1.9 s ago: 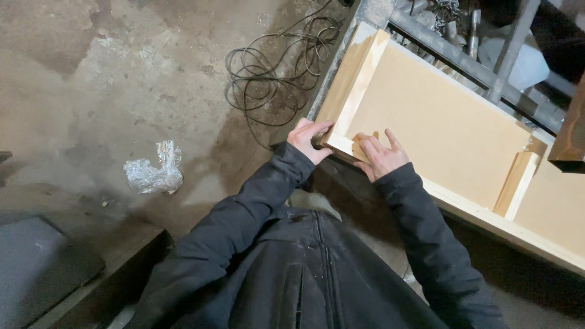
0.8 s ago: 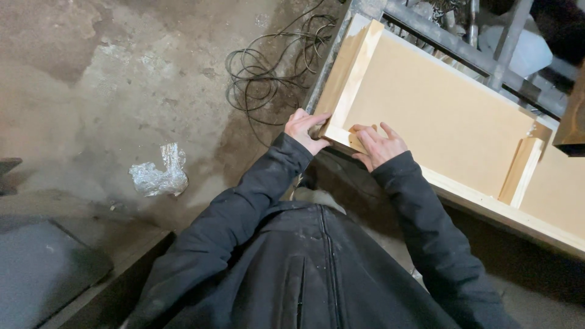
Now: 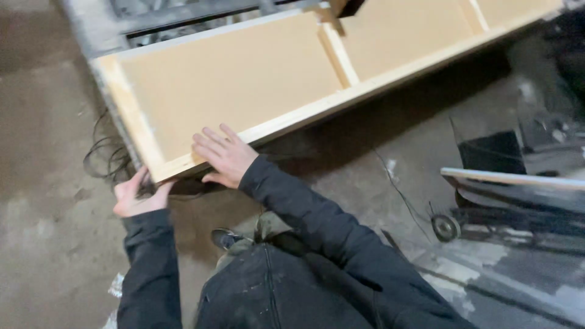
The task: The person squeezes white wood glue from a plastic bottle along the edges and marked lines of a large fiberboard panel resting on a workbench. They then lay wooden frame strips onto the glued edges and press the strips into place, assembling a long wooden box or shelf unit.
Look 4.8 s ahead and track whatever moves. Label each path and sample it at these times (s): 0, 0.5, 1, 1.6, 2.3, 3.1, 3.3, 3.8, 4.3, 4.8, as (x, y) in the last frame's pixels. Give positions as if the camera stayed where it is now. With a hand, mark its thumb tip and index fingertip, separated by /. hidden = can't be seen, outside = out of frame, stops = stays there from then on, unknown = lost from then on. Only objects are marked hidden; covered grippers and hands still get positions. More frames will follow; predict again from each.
uncapped white Fanacola glue bottle: hidden hidden hidden hidden outside outside outside (501, 10) (527, 26) outside
right hand: (209, 181)/(198, 145) (328, 214)/(333, 191) (383, 192)/(386, 178) (434, 153)/(435, 148) (483, 87)/(479, 83) (533, 38)/(531, 32) (546, 27)/(544, 22) (556, 20)/(548, 12) outside outside

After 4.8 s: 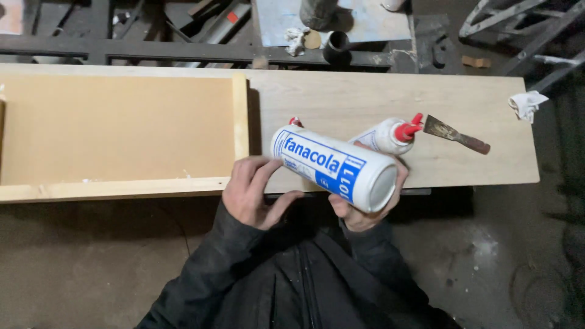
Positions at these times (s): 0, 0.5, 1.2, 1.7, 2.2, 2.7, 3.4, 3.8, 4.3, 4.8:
uncapped white Fanacola glue bottle: (331, 167) (248, 88) (223, 37) (237, 45) (283, 131) hidden hidden (257, 7) outside hidden
left hand: (297, 191)/(276, 162) (264, 132)/(227, 78) (247, 77)/(210, 10) (254, 96)/(214, 32) (278, 146)/(283, 124) (191, 226)/(177, 204) (175, 229)/(165, 215) (180, 225)/(171, 212) (188, 221)/(180, 208) (193, 217)/(186, 207)
right hand: (334, 207)/(380, 151) (316, 180)/(335, 147) (309, 212)/(316, 190) (310, 211)/(319, 181) (297, 182)/(288, 99) unknown

